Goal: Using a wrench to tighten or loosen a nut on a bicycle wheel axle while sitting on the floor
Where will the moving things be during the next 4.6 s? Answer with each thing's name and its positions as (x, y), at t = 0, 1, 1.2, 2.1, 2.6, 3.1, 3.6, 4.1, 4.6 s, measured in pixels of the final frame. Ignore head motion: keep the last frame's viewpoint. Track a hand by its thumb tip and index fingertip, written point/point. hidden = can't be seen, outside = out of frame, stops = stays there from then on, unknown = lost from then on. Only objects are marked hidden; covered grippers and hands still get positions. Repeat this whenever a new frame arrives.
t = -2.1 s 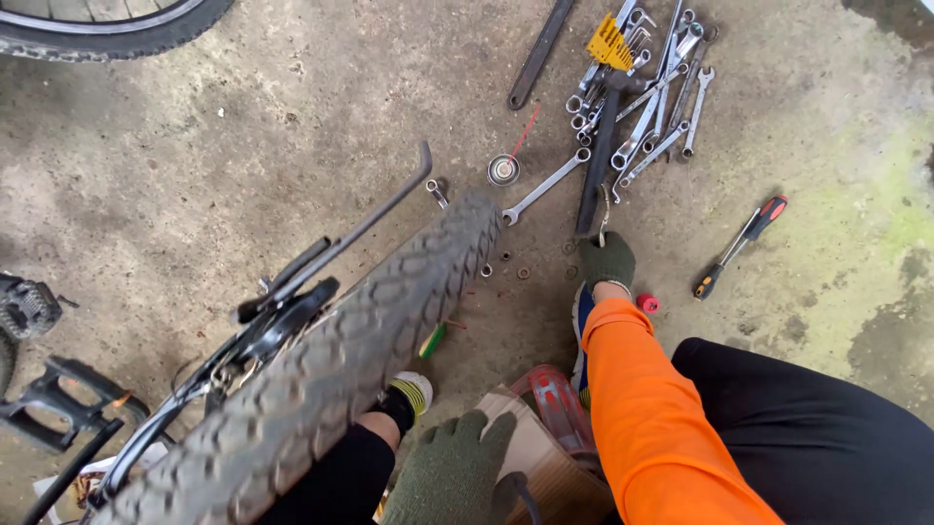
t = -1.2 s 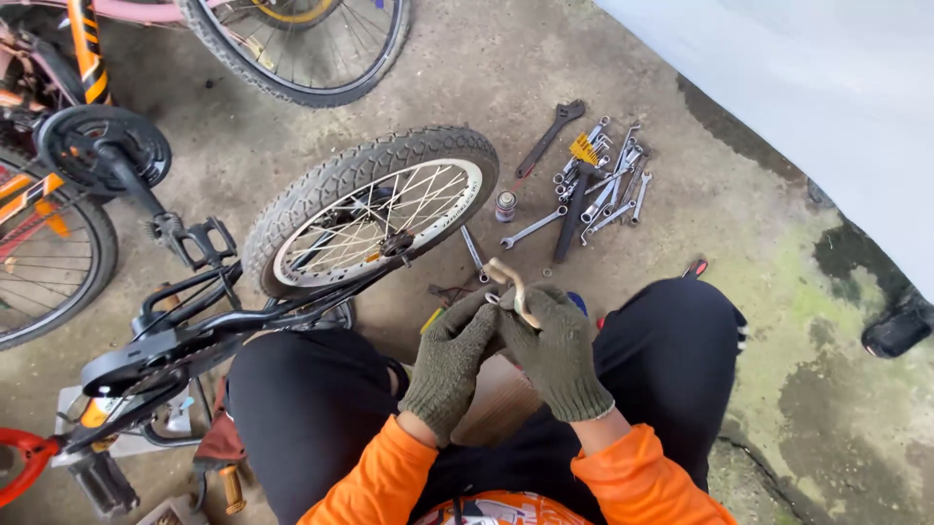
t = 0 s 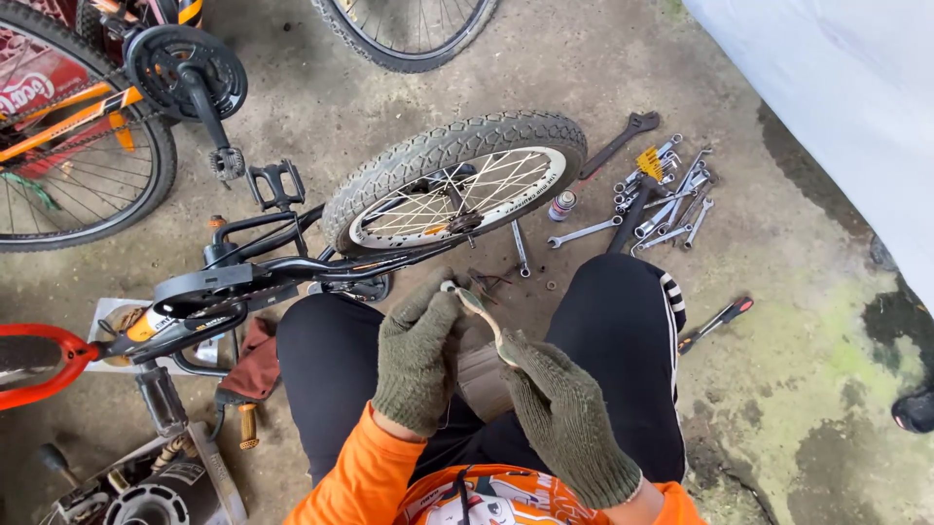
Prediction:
old cream-handled toothbrush: (489, 319) (495, 312) (510, 302) (484, 292) (480, 318) (511, 285) (515, 280) (512, 285) (516, 278)
silver axle nut: (448, 287) (458, 263) (475, 263) hidden hidden (475, 250) (489, 253) (481, 255) (492, 249)
left hand: (452, 304)/(457, 278) (462, 276)/(472, 249) (468, 273)/(478, 246) (512, 268)/(506, 257) (501, 264)/(498, 247) (480, 262)/(485, 242) (490, 270)/(497, 249) (483, 269)/(490, 247) (494, 264)/(501, 244)
right hand: (508, 381)/(504, 341) (520, 365)/(513, 330) (523, 355)/(522, 318) (493, 333)/(497, 319) (501, 354)/(489, 330) (519, 339)/(518, 306) (520, 343)/(522, 301) (516, 347)/(520, 307) (520, 343)/(523, 299)

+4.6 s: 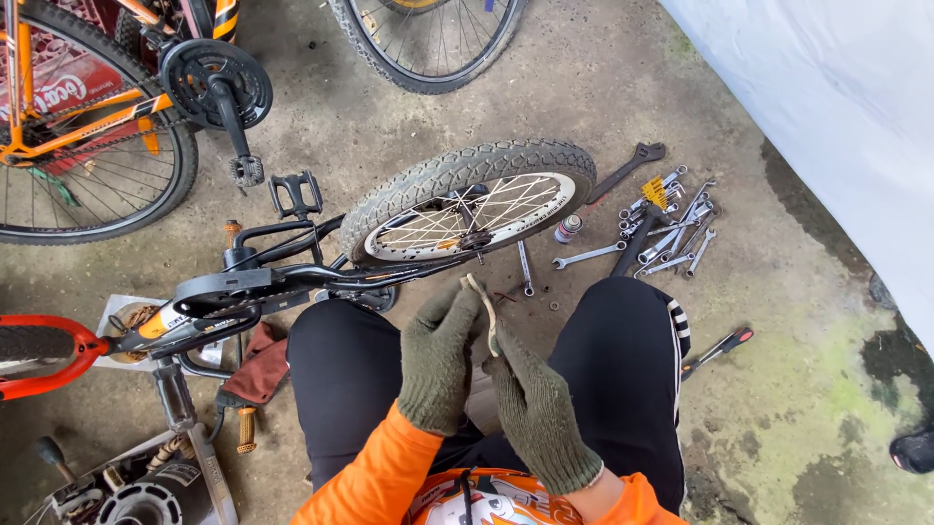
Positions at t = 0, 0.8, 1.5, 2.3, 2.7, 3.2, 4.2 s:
silver axle nut: (466, 283) (452, 280) (458, 276) (462, 282) (449, 280) stops
left hand: (467, 297)/(475, 278) (454, 291)/(457, 271) (455, 288)/(464, 264) (459, 298)/(478, 276) (451, 297)/(464, 268) (440, 298)/(451, 267) (442, 295)/(446, 263)

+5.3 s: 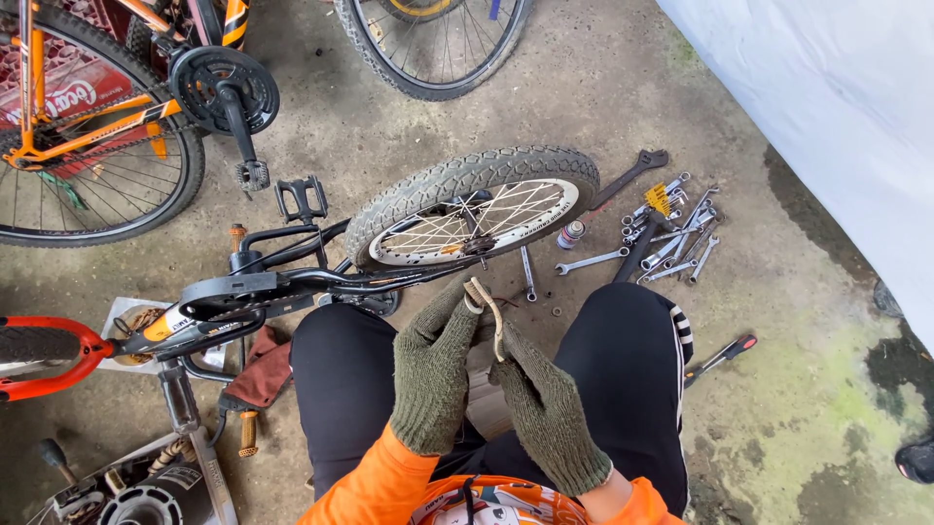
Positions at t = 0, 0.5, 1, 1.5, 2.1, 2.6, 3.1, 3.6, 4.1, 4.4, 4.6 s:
silver axle nut: (473, 299) (479, 294) (478, 295) (478, 284) (469, 288) (464, 290) (459, 290) (451, 291) (464, 291) (461, 290) (455, 292)
left hand: (473, 308)/(476, 285) (478, 312)/(483, 282) (469, 307)/(481, 274) (469, 304)/(477, 271) (470, 303)/(479, 275) (466, 308)/(474, 277) (461, 303)/(469, 275) (450, 303)/(454, 272) (465, 309)/(473, 281) (469, 308)/(487, 290) (459, 306)/(465, 277)

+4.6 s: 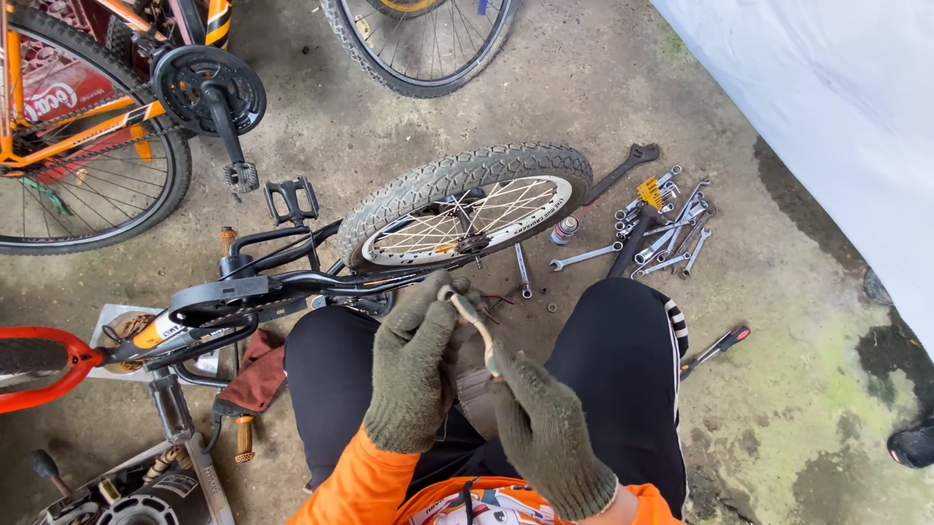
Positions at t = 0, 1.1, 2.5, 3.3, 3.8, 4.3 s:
old cream-handled toothbrush: (482, 328) (487, 320) (475, 310) (471, 322) (483, 311) (466, 320)
left hand: (450, 307)/(455, 278) (453, 310)/(461, 276) (450, 306)/(465, 282) (437, 303)/(448, 271) (447, 305)/(460, 273) (431, 298)/(440, 264)

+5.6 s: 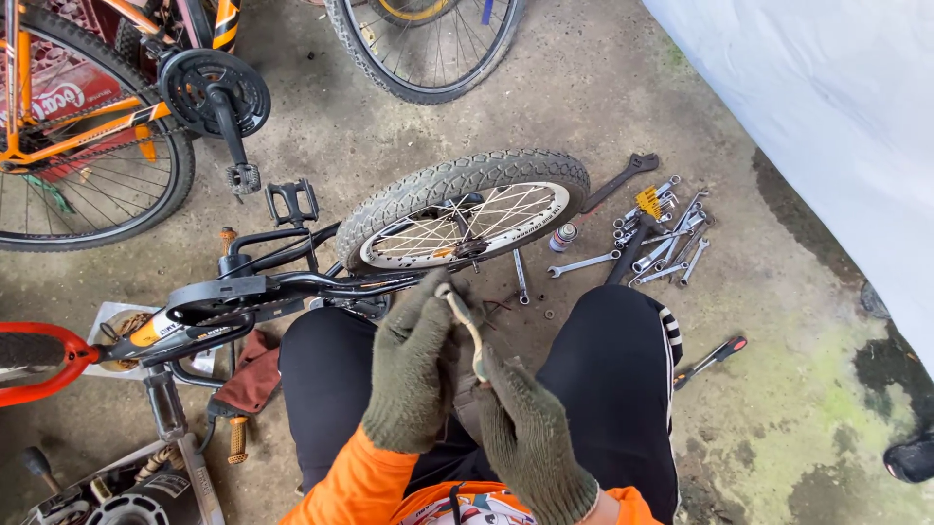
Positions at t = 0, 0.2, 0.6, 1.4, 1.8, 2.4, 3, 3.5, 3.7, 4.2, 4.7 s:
old cream-handled toothbrush: (471, 328) (484, 312) (474, 324) (483, 312) (479, 317) (488, 307) (478, 324) (475, 327) (493, 308) (480, 331) (492, 309)
silver axle nut: (442, 292) (461, 293) (447, 294) (452, 288) (451, 289) (462, 288) (447, 293) (447, 287) (470, 287) (451, 289) (470, 289)
left hand: (439, 307)/(452, 275) (453, 312)/(468, 289) (444, 309)/(456, 280) (450, 305)/(466, 277) (448, 305)/(460, 275) (456, 305)/(469, 280) (445, 309)/(456, 278) (444, 305)/(456, 273) (464, 308)/(481, 288) (448, 304)/(459, 269) (463, 309)/(480, 287)
right hand: (484, 394)/(480, 350) (487, 384)/(487, 336) (483, 392)/(480, 349) (489, 377)/(486, 336) (483, 383)/(483, 337) (490, 377)/(490, 334) (487, 386)/(486, 343) (486, 394)/(484, 347) (493, 379)/(495, 334) (489, 396)/(486, 350) (493, 382)/(492, 336)

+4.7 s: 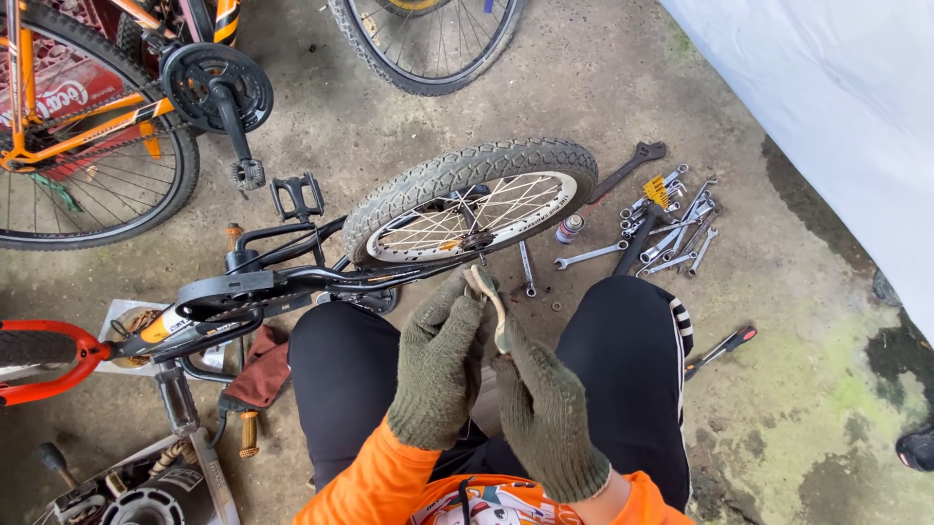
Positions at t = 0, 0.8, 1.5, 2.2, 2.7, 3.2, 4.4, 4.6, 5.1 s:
old cream-handled toothbrush: (496, 302) (481, 322) (481, 329) (479, 329) (492, 305) (480, 326) (483, 318) (493, 309) (485, 314)
silver axle nut: (473, 281) (452, 285) (447, 281) (443, 282) (466, 282) (449, 282) (455, 288) (462, 289) (451, 285)
left hand: (466, 302)/(483, 279) (450, 301)/(459, 267) (444, 297)/(452, 261) (444, 299)/(451, 259) (461, 305)/(474, 277) (449, 299)/(458, 263) (453, 301)/(467, 276) (456, 305)/(470, 277) (446, 299)/(458, 271)
right hand: (498, 375)/(496, 328) (494, 389)/(489, 342) (493, 389)/(489, 341) (491, 385)/(485, 344) (495, 372)/(493, 329) (491, 387)/(487, 343) (493, 382)/(489, 337) (497, 372)/(496, 330) (500, 370)/(494, 326)

